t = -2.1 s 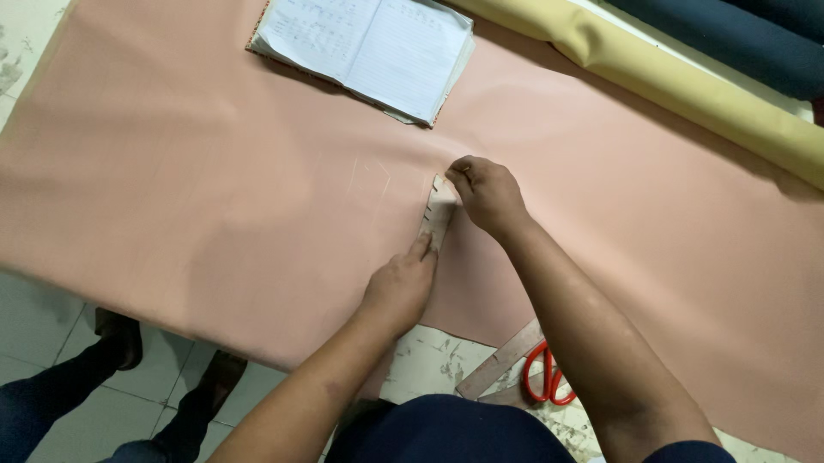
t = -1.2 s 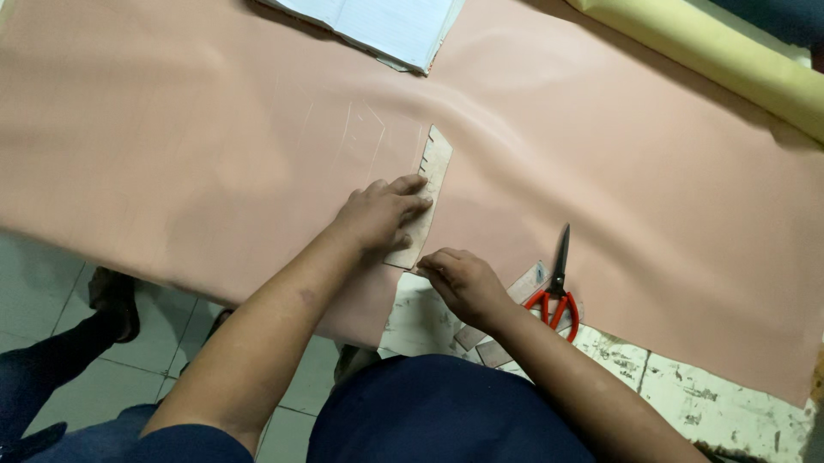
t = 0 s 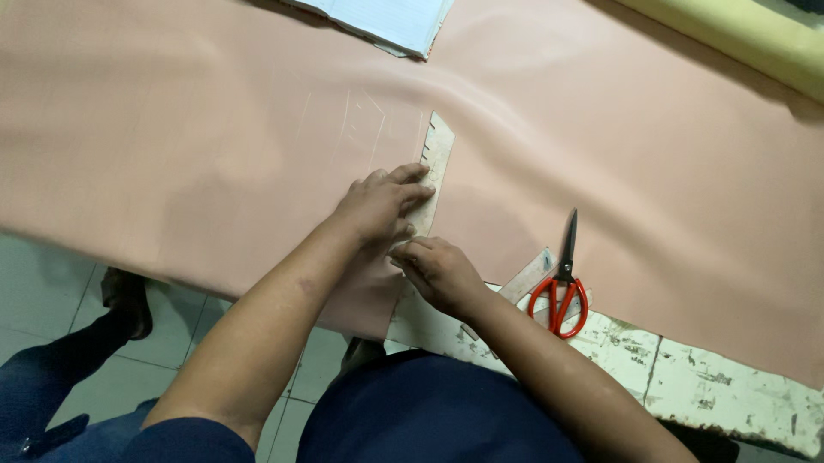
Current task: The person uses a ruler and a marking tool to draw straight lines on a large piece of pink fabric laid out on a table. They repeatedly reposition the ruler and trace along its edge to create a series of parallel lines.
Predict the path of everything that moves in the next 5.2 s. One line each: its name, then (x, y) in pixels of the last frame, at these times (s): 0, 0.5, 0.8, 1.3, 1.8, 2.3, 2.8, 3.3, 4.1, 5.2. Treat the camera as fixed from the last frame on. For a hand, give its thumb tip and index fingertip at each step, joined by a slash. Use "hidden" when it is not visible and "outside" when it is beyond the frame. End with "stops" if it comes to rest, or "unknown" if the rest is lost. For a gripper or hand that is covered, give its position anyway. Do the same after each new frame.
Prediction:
notched cardboard ruler template: (429, 183) (401, 182) (451, 201) (472, 192) (459, 193) (458, 193) (457, 193) (458, 193) (457, 196) (463, 185)
small thin marking tool: (391, 257) (432, 243) (453, 235) (486, 224) (471, 233) (467, 233) (466, 234) hidden hidden (446, 199)
left hand: (408, 234)/(430, 192) (401, 235)/(381, 191) (406, 216)/(410, 213) (434, 224)/(440, 178) (435, 226)/(444, 188) (429, 198)/(447, 190) (428, 197)/(448, 191) (429, 197)/(446, 189) (436, 230)/(445, 192) (453, 270)/(454, 251)
right hand: (399, 263)/(395, 256) (512, 298)/(508, 275) (513, 260)/(501, 260) (467, 225)/(478, 217) (453, 252)/(465, 218) (452, 253)/(462, 220) (452, 255)/(462, 219) (451, 254)/(462, 219) (451, 257)/(461, 222) (434, 206)/(438, 206)

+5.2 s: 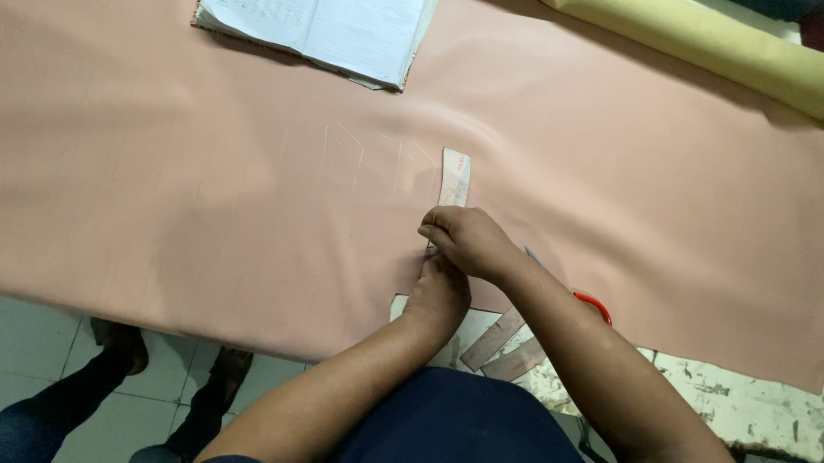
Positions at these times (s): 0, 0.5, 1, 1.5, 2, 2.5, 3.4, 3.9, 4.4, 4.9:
notched cardboard ruler template: (451, 203) (450, 212) (451, 210) (452, 217) (449, 218) (449, 216) (450, 216) (449, 216) (448, 222) (443, 225)
small thin marking tool: (434, 221) (441, 158) (460, 151) (465, 209) (453, 288) (423, 290) (441, 245) (447, 231) (481, 233) hidden
left hand: (447, 290)/(446, 270) (461, 246)/(447, 221) (448, 260)/(450, 236) (434, 263)/(448, 221) (434, 261)/(440, 224) (432, 258)/(438, 227) (444, 233)/(446, 228) (439, 230)/(447, 228) (441, 229)/(447, 225) (421, 225)/(437, 200)
right hand: (422, 229)/(426, 228) (439, 153)/(443, 154) (462, 147)/(465, 146) (469, 210)/(470, 206) (456, 291)/(455, 285) (427, 296)/(427, 290) (443, 251)/(448, 246) (447, 239)/(451, 234) (470, 233)/(470, 228) (546, 279)/(559, 266)

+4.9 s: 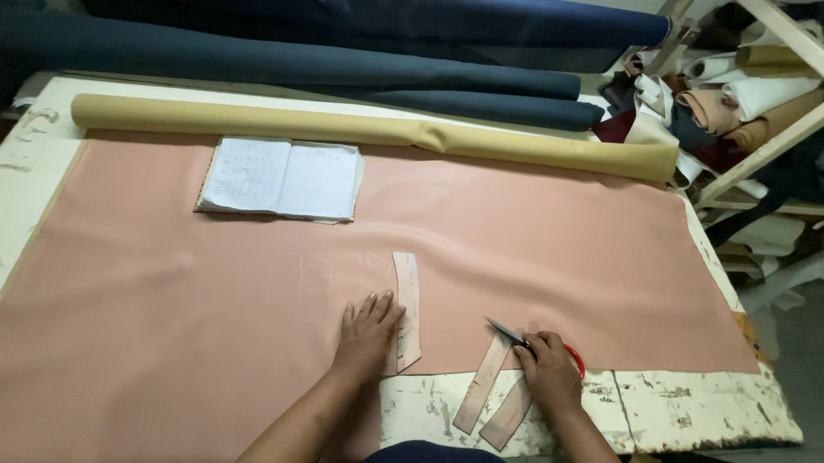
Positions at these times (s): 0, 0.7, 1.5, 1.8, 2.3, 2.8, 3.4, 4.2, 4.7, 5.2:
notched cardboard ruler template: (408, 310) (408, 310) (408, 310) (408, 307) (405, 307) (445, 286) (436, 307) stops
small thin marking tool: hidden hidden hidden (424, 318) (419, 306) (434, 317) (454, 332) hidden hidden hidden
red-handled scissors: (536, 347) (576, 347) stops
left hand: (395, 326)/(404, 301) (363, 349)/(347, 316) (395, 368)/(397, 335) (394, 369)/(398, 329) (397, 358)/(394, 314) (396, 346)/(391, 312) (414, 335)/(424, 318) (410, 339)/(421, 323) (410, 339)/(422, 323) (421, 361)/(420, 323)
right hand: (519, 348)/(526, 335) (509, 345)/(511, 331) (433, 310)/(440, 300) (407, 324)/(412, 321) (402, 312)/(409, 309) (459, 287)/(449, 282) (449, 353)/(451, 322) stops

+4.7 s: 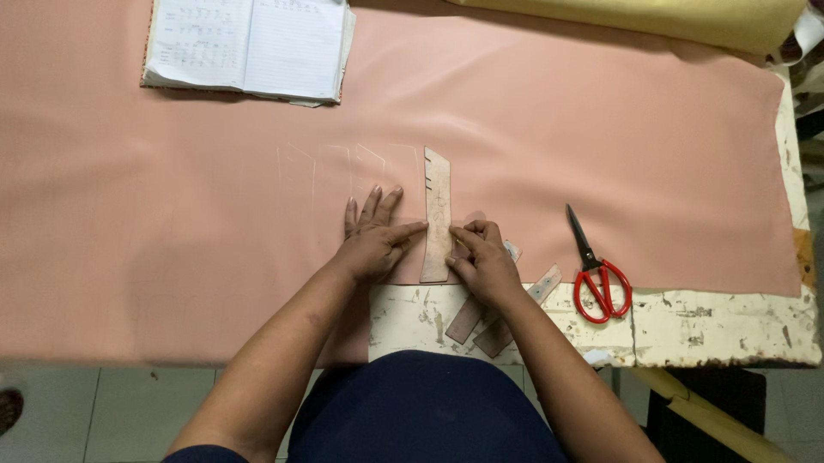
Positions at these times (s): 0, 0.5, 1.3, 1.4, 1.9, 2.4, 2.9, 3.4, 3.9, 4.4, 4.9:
notched cardboard ruler template: (438, 216) (438, 217) (441, 198) (442, 200) (438, 208) (439, 208) (441, 209) (440, 208) (439, 216) stops
small thin marking tool: hidden hidden (427, 220) (429, 226) (443, 188) (441, 179) (443, 162) (442, 153) (455, 186) (451, 277) (437, 288)
left hand: (413, 241)/(427, 225) (423, 264)/(424, 225) (446, 278)/(443, 253) (446, 276)/(445, 264) (450, 271)/(449, 254) (448, 271)/(453, 247) (443, 273)/(451, 250) (440, 272)/(448, 250) (426, 262)/(441, 238) (424, 270)/(434, 234) (427, 269)/(436, 238)
right hand: (450, 260)/(453, 229) (450, 261)/(454, 229) (425, 225)/(430, 228) (426, 228)/(429, 230) (443, 189)/(446, 188) (442, 180)/(446, 178) (442, 163)/(447, 164) (442, 151)/(446, 152) (455, 188)/(458, 186) (453, 280)/(453, 277) (441, 292)/(442, 288)

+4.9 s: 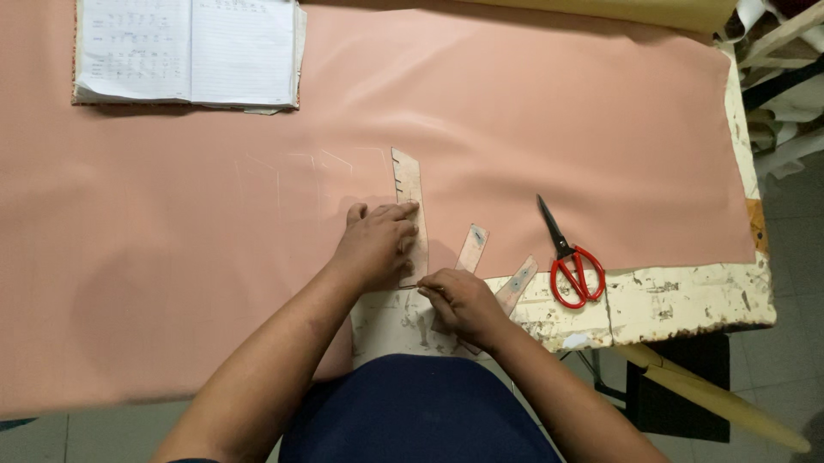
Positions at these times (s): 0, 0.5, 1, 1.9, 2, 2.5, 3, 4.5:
notched cardboard ruler template: (412, 217) (412, 218) (412, 218) (408, 219) (408, 219) (408, 219) (408, 219) (444, 209)
small thin marking tool: (417, 287) (408, 267) (435, 274) (479, 286) (474, 281) hidden hidden (459, 233)
red-handled scissors: (565, 252) (565, 252) (565, 252) (565, 252) (565, 252) (565, 252) (589, 255) (601, 254)
straight cardboard template strip: (467, 264) (467, 264) (467, 264) (481, 281) (476, 278) (457, 290) (303, 223) (302, 238)
tapered cardboard template strip: (507, 298) (507, 298) (507, 298) (497, 318) (494, 316) (459, 302) (328, 211) (317, 219)
left hand: (406, 269)/(412, 237) (407, 233)/(417, 230) (414, 255)/(419, 221) (428, 283)/(438, 258) (425, 279)/(435, 254) (432, 303)/(437, 280) (328, 249)/(305, 223) (430, 253)/(426, 212)
right hand: (422, 291)/(422, 286) (409, 271)/(410, 268) (444, 264)/(434, 248) (481, 297)/(482, 285) (478, 290)/(477, 280) (462, 294)/(462, 275) (577, 252)/(592, 242) (447, 242)/(457, 232)

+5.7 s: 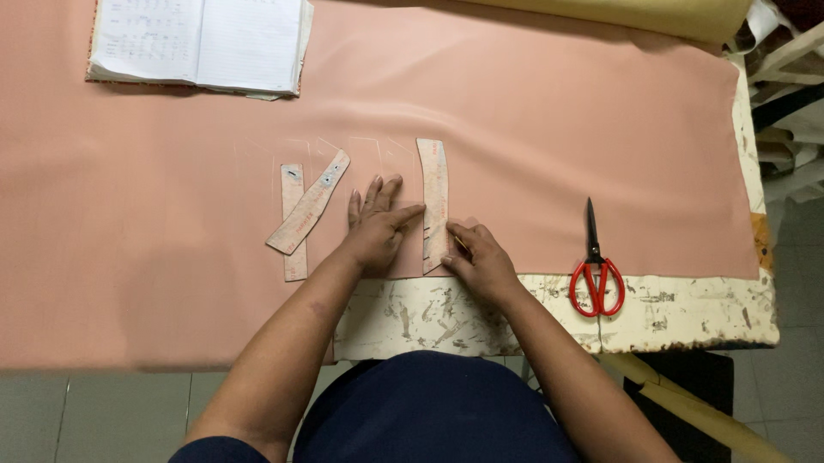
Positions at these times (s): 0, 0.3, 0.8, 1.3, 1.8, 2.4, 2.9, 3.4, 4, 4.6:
small thin marking tool: (458, 242) (458, 243) (458, 243) (458, 243) (456, 242) (429, 217) (430, 175) (428, 144) (453, 154) (460, 263)
left hand: (403, 226)/(422, 209) (406, 230)/(422, 209) (417, 247)/(422, 209) (420, 255)/(421, 209) (436, 262)/(439, 243) (457, 282)/(452, 269) (462, 249)/(454, 238) (454, 249)/(450, 231) (436, 245)/(444, 225) (432, 258)/(440, 204)
right hand: (446, 260)/(450, 224) (444, 259)/(450, 223) (444, 261)/(448, 226) (444, 262)/(450, 226) (454, 254)/(455, 236) (428, 218)/(429, 220) (428, 173)/(432, 173) (429, 142)/(433, 141) (454, 154)/(457, 153) (467, 267)/(465, 263)

